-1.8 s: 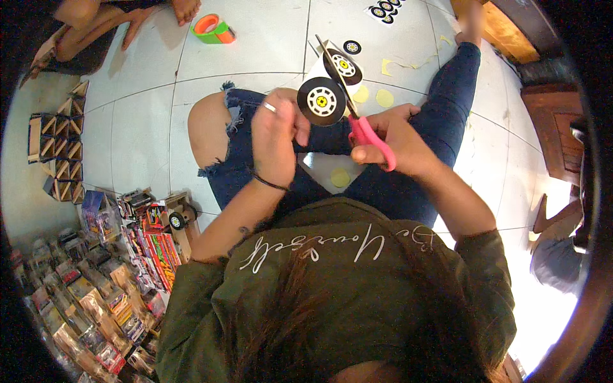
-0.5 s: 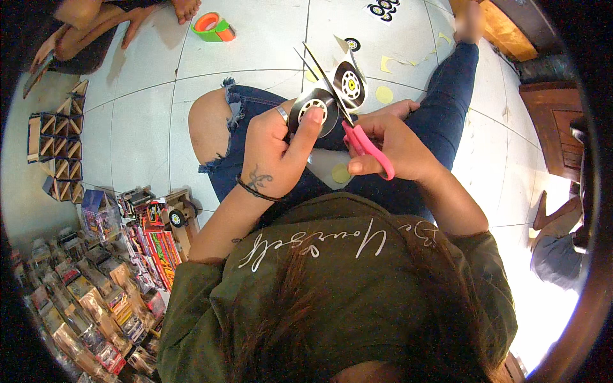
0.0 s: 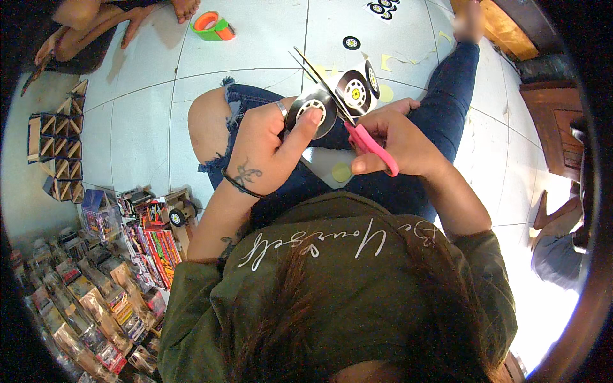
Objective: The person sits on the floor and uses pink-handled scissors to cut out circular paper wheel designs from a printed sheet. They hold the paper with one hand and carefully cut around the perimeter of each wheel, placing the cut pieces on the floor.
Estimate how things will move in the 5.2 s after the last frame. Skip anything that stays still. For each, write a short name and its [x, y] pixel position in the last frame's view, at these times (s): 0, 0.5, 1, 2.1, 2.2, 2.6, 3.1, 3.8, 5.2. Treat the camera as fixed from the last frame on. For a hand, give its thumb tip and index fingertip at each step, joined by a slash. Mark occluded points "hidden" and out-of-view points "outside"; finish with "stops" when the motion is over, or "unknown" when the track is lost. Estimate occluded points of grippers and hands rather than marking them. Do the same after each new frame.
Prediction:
pink-handled scissors: [353, 126] [357, 129] [362, 133] [364, 134] [365, 134] [378, 81] [380, 40] [423, 67] [352, 104]
paper strip of printed wheels: [362, 84] [362, 89] [358, 87] [331, 103] [331, 104] [327, 138] [332, 121] [344, 112] [319, 121]
round paper wheel cutout: [312, 115] [313, 120] [313, 130] [314, 141] [315, 139] [321, 114] [358, 51] [355, 39] [355, 39]
left hand: [319, 110]/[309, 127] [322, 120]/[311, 128] [322, 131]/[309, 144] [324, 144]/[317, 157] [321, 143]/[316, 154] [328, 117]/[324, 129] [335, 129]/[316, 107] [338, 138]/[352, 130] [322, 70]/[321, 77]
right hand: [350, 172]/[363, 157] [357, 178]/[378, 156] [364, 178]/[392, 154] [375, 182]/[403, 153] [376, 179]/[399, 152] [367, 119]/[366, 108] [364, 49]/[369, 50] [402, 72]/[404, 72] [338, 158]/[354, 139]

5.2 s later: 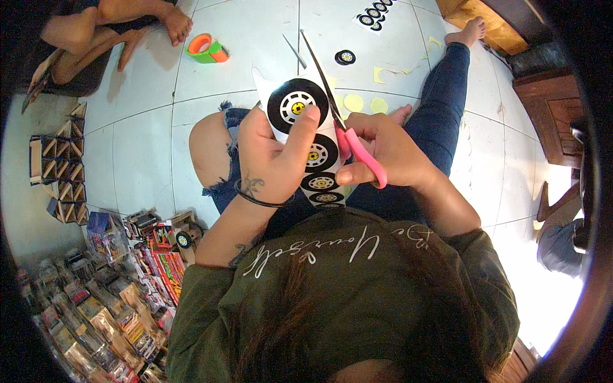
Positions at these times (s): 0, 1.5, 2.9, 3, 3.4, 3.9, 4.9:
pink-handled scissors: [345, 130] [345, 132] [353, 127] [354, 127] [358, 130] [374, 64] [356, 159]
paper strip of printed wheels: [314, 151] [311, 160] [296, 171] [295, 173] [289, 175] [282, 152] [248, 132]
round paper wheel cutout: [298, 107] [300, 113] [303, 123] [302, 123] [303, 127] [326, 118] [301, 113]
left hand: [314, 103]/[314, 108] [313, 106]/[305, 115] [315, 116]/[307, 125] [315, 119]/[305, 129] [318, 124]/[313, 132] [334, 128]/[316, 114] [303, 110]/[310, 125]
right hand: [334, 184]/[349, 162] [333, 184]/[347, 164] [355, 181]/[367, 154] [352, 179]/[377, 155] [356, 177]/[384, 156] [343, 117]/[341, 84] [350, 202]/[357, 183]

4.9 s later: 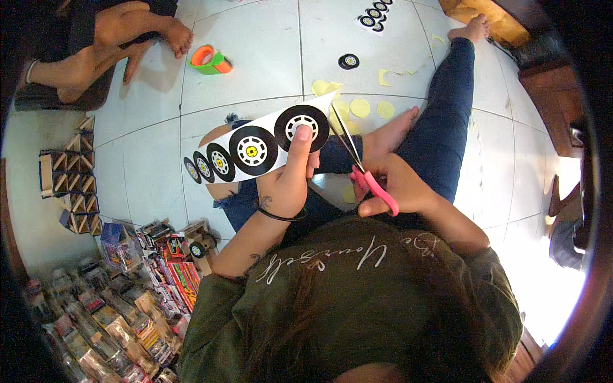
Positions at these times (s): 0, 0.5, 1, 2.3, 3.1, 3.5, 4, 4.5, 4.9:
pink-handled scissors: [361, 170] [354, 159] [352, 159] [360, 154] [366, 152] stops
paper strip of printed wheels: [251, 151] [259, 159] [260, 161] [257, 149] [260, 137] [266, 128] [269, 124] [272, 118] [289, 102]
round paper wheel cutout: [302, 129] [314, 141] [313, 141] [318, 150] [321, 153] [323, 154] [325, 154] [326, 153] [324, 149]
left hand: [303, 127]/[312, 141] [317, 140]/[319, 148] [317, 141]/[321, 153] [324, 152]/[319, 147] [329, 157]/[323, 148] [332, 159]/[329, 150] [332, 159]/[326, 144] [333, 160]/[329, 144] [332, 154]/[334, 146]
right hand: [356, 214]/[363, 193] [347, 209]/[360, 185] [342, 208]/[357, 186] [359, 202]/[378, 182] [367, 200]/[388, 179] [372, 202]/[386, 180] [371, 198]/[399, 174] [373, 193]/[404, 170] [369, 193]/[391, 174]

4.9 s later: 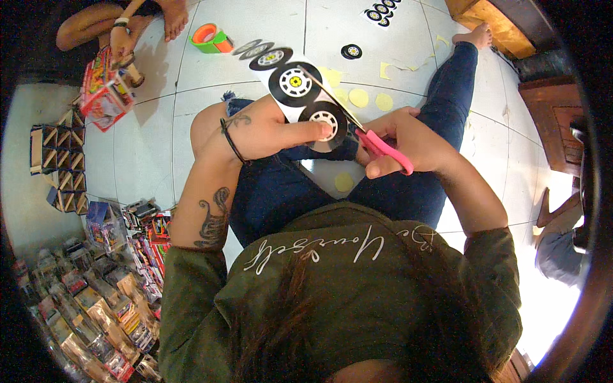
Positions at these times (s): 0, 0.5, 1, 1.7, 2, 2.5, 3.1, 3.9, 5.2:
pink-handled scissors: [365, 133] [340, 139] [340, 141] [338, 143] [340, 143] [346, 138] [349, 137] [354, 134] [341, 134]
paper strip of printed wheels: [291, 77] [307, 64] [304, 64] [305, 66] [307, 65] [317, 65] [326, 69] [340, 74] [350, 92]
round paper wheel cutout: [323, 126] [294, 114] [297, 122] [302, 124] [301, 123] [303, 123] [298, 128] [296, 131] [289, 112]
left hand: [331, 132]/[333, 125] [307, 109]/[317, 132] [312, 121]/[317, 143] [313, 121]/[320, 143] [315, 121]/[319, 143] [319, 120]/[320, 145] [318, 125]/[310, 153] [316, 134]/[305, 153] [301, 97]/[294, 112]
right hand: [365, 177]/[386, 161] [325, 180]/[339, 165] [326, 189]/[335, 168] [323, 190]/[332, 168] [325, 187]/[338, 170] [332, 185]/[345, 166] [339, 184]/[357, 166] [354, 183]/[371, 160] [333, 173]/[353, 167]

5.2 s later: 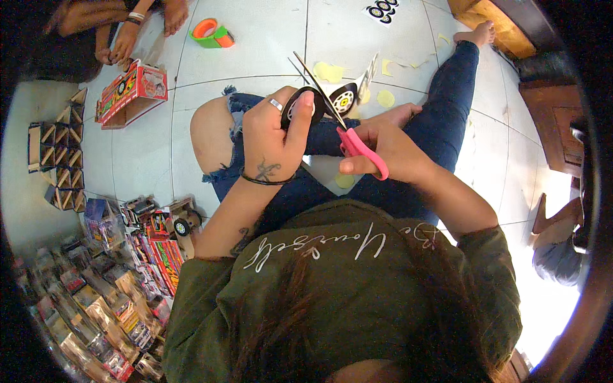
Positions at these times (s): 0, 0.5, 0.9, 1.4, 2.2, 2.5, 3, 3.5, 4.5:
pink-handled scissors: [346, 131] [343, 133] [348, 135] [351, 138] [350, 136] [352, 80] [319, 102] [362, 97] [402, 81]
paper strip of printed wheels: [356, 90] [363, 100] [361, 106] [338, 122] [338, 131] [325, 102] [296, 109] [319, 81] [291, 100]
round paper wheel cutout: [302, 108] [301, 119] [305, 128] [304, 133] [303, 126] [283, 109] [208, 71] stops
left hand: [308, 94]/[299, 109] [312, 103]/[304, 120] [321, 112]/[312, 122] [321, 120]/[318, 133] [319, 120]/[316, 126] [292, 106]/[291, 111] [200, 67]/[191, 67] [325, 88]/[330, 91] [340, 115]/[343, 128]
right hand: [338, 170]/[357, 165] [335, 177]/[358, 166] [339, 182]/[364, 170] [349, 182]/[379, 165] [349, 171]/[376, 159] [331, 107]/[341, 84] [317, 118]/[319, 98] [351, 87]/[353, 62] [349, 106]/[365, 74]

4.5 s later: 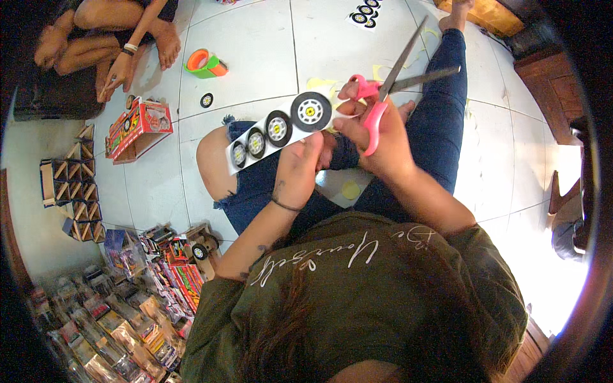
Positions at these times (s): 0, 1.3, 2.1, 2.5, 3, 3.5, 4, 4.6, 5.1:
pink-handled scissors: [384, 91] [333, 149] [331, 149] [334, 150] [335, 150] [341, 148] [342, 147] [363, 92] [374, 70]
paper strip of printed wheels: [281, 127] [304, 156] [302, 160] [300, 164] [297, 169] [292, 174] [289, 178] [273, 174] [280, 114]
left hand: [329, 134]/[335, 145] [295, 128]/[303, 130] [296, 133]/[298, 129] [299, 135]/[299, 133] [298, 140]/[301, 134] [302, 146]/[300, 144] [304, 152]/[303, 142] [302, 149]/[298, 148] [325, 148]/[325, 142]
right hand: [336, 125]/[348, 90] [325, 194]/[333, 176] [319, 193]/[332, 179] [326, 197]/[341, 181] [329, 198]/[343, 181] [338, 195]/[355, 178] [340, 195]/[362, 178] [348, 151]/[346, 123] [325, 107]/[333, 79]

